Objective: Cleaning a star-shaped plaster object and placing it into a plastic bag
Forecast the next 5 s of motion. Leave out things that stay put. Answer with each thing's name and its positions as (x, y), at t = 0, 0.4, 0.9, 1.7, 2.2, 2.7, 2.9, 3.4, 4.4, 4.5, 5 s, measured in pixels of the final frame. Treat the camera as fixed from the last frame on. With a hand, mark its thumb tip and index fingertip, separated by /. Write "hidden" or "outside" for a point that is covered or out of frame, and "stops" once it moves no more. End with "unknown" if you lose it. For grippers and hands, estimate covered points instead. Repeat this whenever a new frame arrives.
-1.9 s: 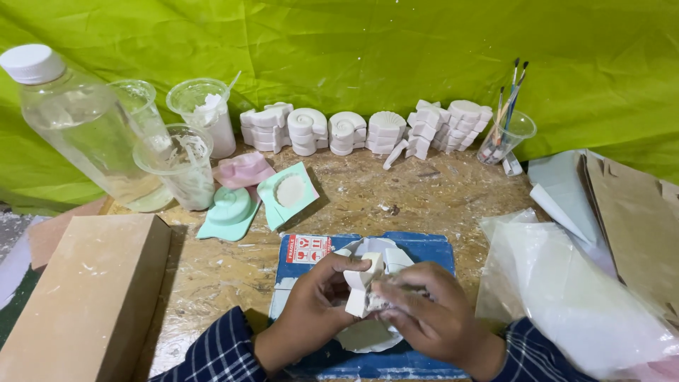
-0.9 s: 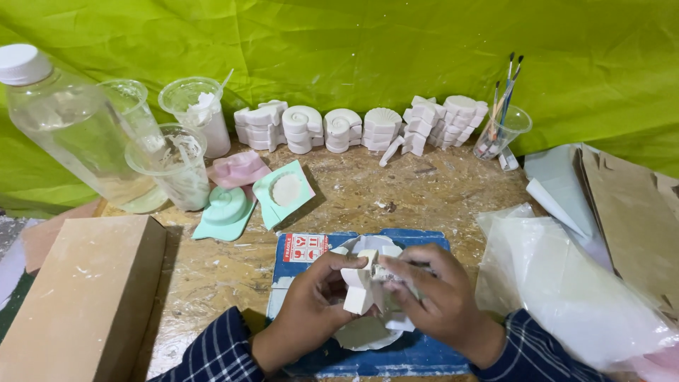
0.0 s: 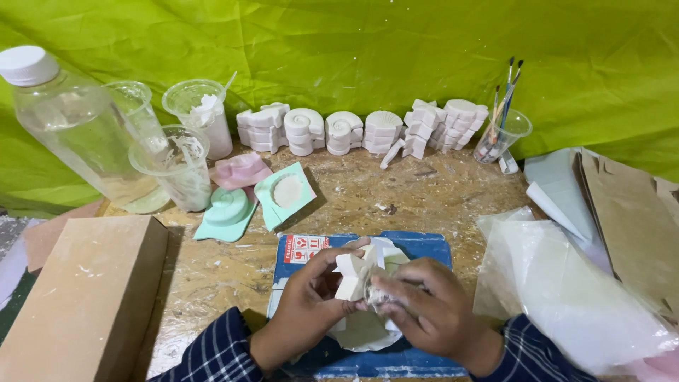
white tool with dark speckles: (379, 295) (384, 281) (386, 274) (383, 289) (383, 294) (379, 296) (382, 293) (384, 281) (389, 271) (386, 283) (386, 278)
left hand: (368, 307)/(362, 257) (368, 308)/(361, 255) (363, 303)/(353, 246) (363, 305)/(352, 253) (362, 302)/(349, 257) (361, 302)/(348, 255) (363, 304)/(349, 253) (359, 300)/(343, 248) (364, 303)/(352, 254) stops
right hand: (382, 308)/(378, 279) (389, 294)/(381, 264) (389, 294)/(382, 268) (390, 298)/(381, 274) (387, 303)/(381, 277) (383, 306)/(378, 281) (385, 302)/(380, 276) (387, 292)/(383, 264) (392, 281)/(386, 254) (385, 294)/(383, 267) (390, 286)/(385, 262)

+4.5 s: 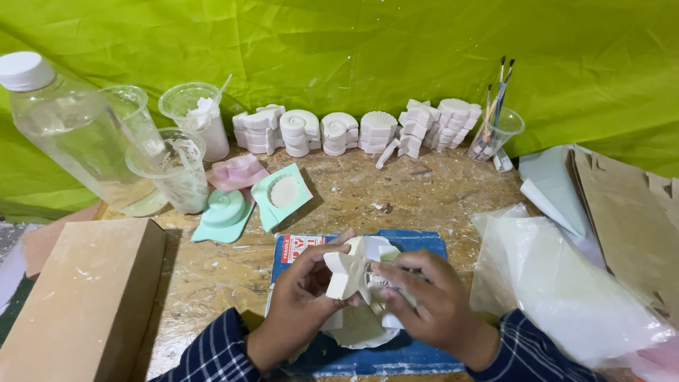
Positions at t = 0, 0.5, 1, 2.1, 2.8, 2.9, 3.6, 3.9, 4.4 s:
white plaster star: (348, 271) (347, 269) (350, 272) (357, 285) (366, 298) (365, 293) (351, 272) (349, 269) (345, 262)
left hand: (361, 301)/(348, 252) (360, 301)/(347, 250) (359, 301)/(350, 251) (369, 314)/(358, 269) (372, 323)/(384, 263) (371, 317)/(375, 257) (357, 292)/(367, 246) (354, 289)/(361, 241) (349, 284)/(352, 235)
right hand: (380, 292)/(377, 265) (384, 284)/(379, 260) (387, 282)/(380, 256) (383, 286)/(377, 259) (392, 287)/(384, 263) (387, 290)/(381, 263) (388, 280)/(379, 260) stops

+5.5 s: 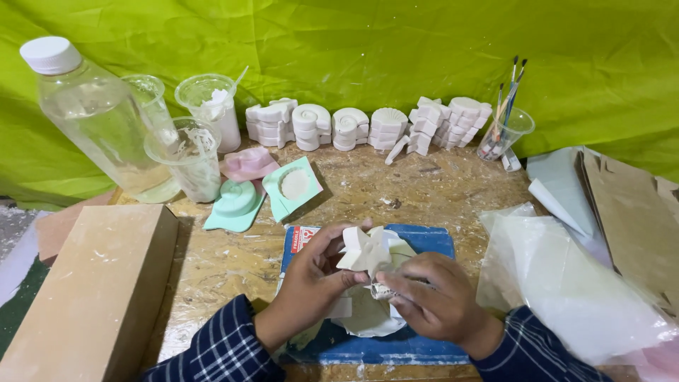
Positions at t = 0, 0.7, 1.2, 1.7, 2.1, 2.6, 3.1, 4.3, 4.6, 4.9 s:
white plaster star: (364, 250) (365, 257) (366, 263) (360, 249) (338, 230) (350, 250) (336, 240) (341, 232) (348, 236) (353, 240)
white tool with dark speckles: (385, 291) (392, 259) (391, 260) (419, 228) (415, 236) (439, 236) stops
flat wooden stick: hidden hidden hidden (372, 288) (372, 288) (374, 294) (376, 299) (411, 218) (389, 238) (380, 243)
left hand: (370, 278)/(363, 231) (376, 283)/(363, 241) (378, 285)/(359, 252) (372, 276)/(351, 238) (349, 251)/(326, 214) (358, 276)/(337, 239) (348, 262)/(319, 229) (348, 251)/(332, 223) (349, 253)/(339, 228) (358, 259)/(343, 238)
right hand: (395, 302)/(381, 275) (392, 276)/(385, 251) (392, 276)/(386, 253) (415, 241)/(412, 216) (401, 241)/(401, 224) (407, 241)/(388, 238) (372, 272)/(390, 266) (410, 234)/(424, 232) (404, 260)/(407, 230) (392, 270)/(389, 245)

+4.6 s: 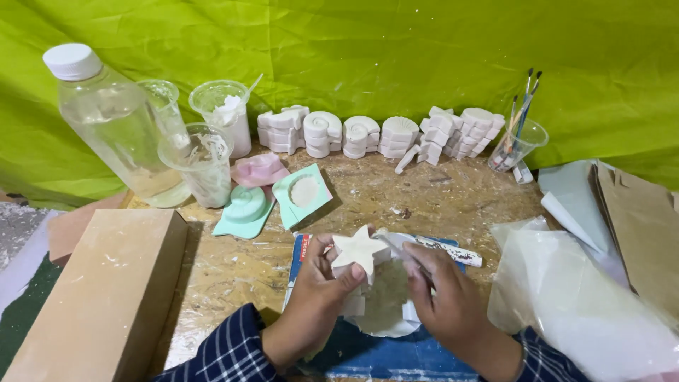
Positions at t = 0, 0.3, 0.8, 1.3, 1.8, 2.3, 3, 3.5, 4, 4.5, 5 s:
white plaster star: (359, 250) (363, 255) (364, 257) (363, 258) (360, 256) (363, 254) (372, 267) (365, 257) (373, 267) stops
flat wooden stick: (403, 256) (393, 261) (391, 262) (391, 266) (391, 260) (410, 246) (408, 255) (409, 255) (408, 251) (414, 256) (421, 239)
left hand: (360, 268)/(349, 241) (370, 275)/(354, 252) (370, 277)/(353, 253) (370, 277)/(353, 253) (370, 278)/(347, 252) (370, 277)/(350, 248) (366, 278)/(371, 235) (358, 271)/(357, 226) (365, 279)/(370, 233) (364, 279)/(370, 232) (381, 291)/(372, 257)
right hand: (415, 275)/(418, 244) (402, 285)/(399, 259) (404, 292)/(401, 266) (402, 295)/(403, 273) (404, 285)/(404, 260) (415, 271)/(418, 247) (417, 267)/(409, 254) (421, 273)/(416, 255) (417, 271)/(415, 252) (420, 279)/(423, 257) (428, 259)/(428, 241)

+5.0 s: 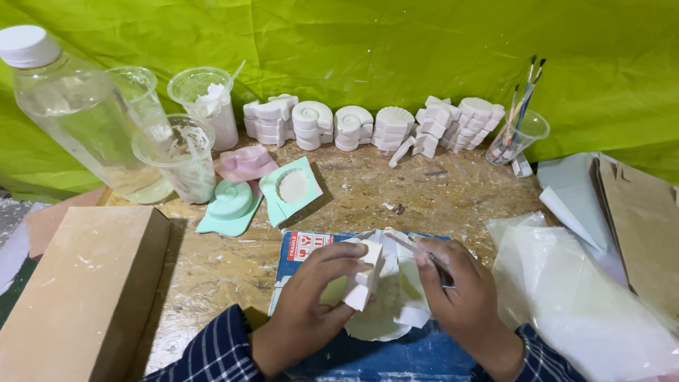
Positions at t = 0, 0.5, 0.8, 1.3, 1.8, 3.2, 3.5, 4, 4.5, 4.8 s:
white plaster star: (363, 274) (358, 270) (360, 265) (357, 265) (362, 273) (351, 263) (361, 273) (359, 278) (354, 265) (354, 265)
flat wooden stick: (412, 246) (392, 263) (390, 273) (388, 271) (396, 262) (390, 267) (385, 258) (385, 262) (377, 273) (376, 275)
left hand: (369, 297)/(360, 261) (336, 284)/(363, 263) (339, 280)/(359, 260) (351, 280)/(354, 258) (372, 300)/(363, 242) (362, 275)/(353, 236) (361, 278)/(376, 257) (371, 304)/(379, 260) (369, 295)/(369, 246) (369, 294)/(369, 247)
right hand: (421, 262)/(422, 243) (410, 277)/(402, 259) (404, 290)/(398, 269) (403, 291)/(400, 269) (413, 275)/(409, 258) (404, 287)/(400, 267) (405, 270)/(397, 254) (401, 273)/(393, 260) (396, 286)/(388, 270) (393, 286)/(388, 270)

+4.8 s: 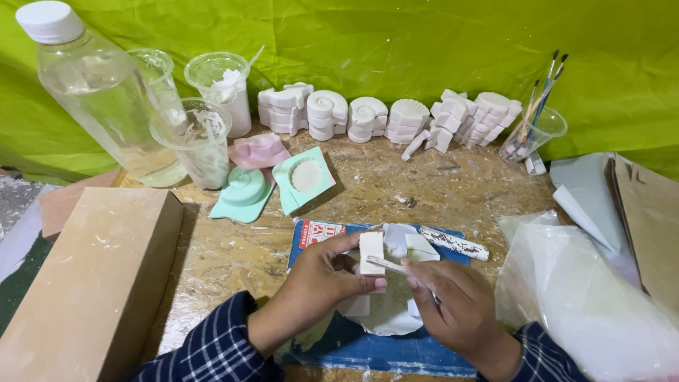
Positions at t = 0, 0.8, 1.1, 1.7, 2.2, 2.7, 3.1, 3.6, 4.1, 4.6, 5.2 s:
white plaster star: (371, 256) (376, 261) (378, 261) (395, 276) (362, 255) (372, 255) (379, 259) (374, 255) (382, 260) (381, 249) (371, 240)
flat wooden stick: (394, 266) (412, 256) (411, 258) (411, 244) (407, 244) (391, 256) (399, 247) (393, 261) (397, 254) (399, 250) (389, 265)
left hand: (386, 285)/(387, 238) (385, 280)/(394, 241) (378, 273)/(377, 209) (392, 287)/(397, 265) (342, 228)/(378, 232) (388, 286)/(386, 239) (390, 288)/(387, 238) (387, 284)/(383, 236) (385, 277)/(401, 246) (365, 256)/(375, 210) (355, 243)/(371, 214)
right hand: (411, 278)/(406, 261) (425, 270)/(423, 250) (422, 273)/(423, 256) (423, 266)/(423, 243) (417, 264)/(414, 235) (417, 267)/(402, 251) (421, 261)/(407, 245) (418, 271)/(402, 257) (419, 266)/(410, 247) (421, 268)/(411, 246) (413, 279)/(403, 258)

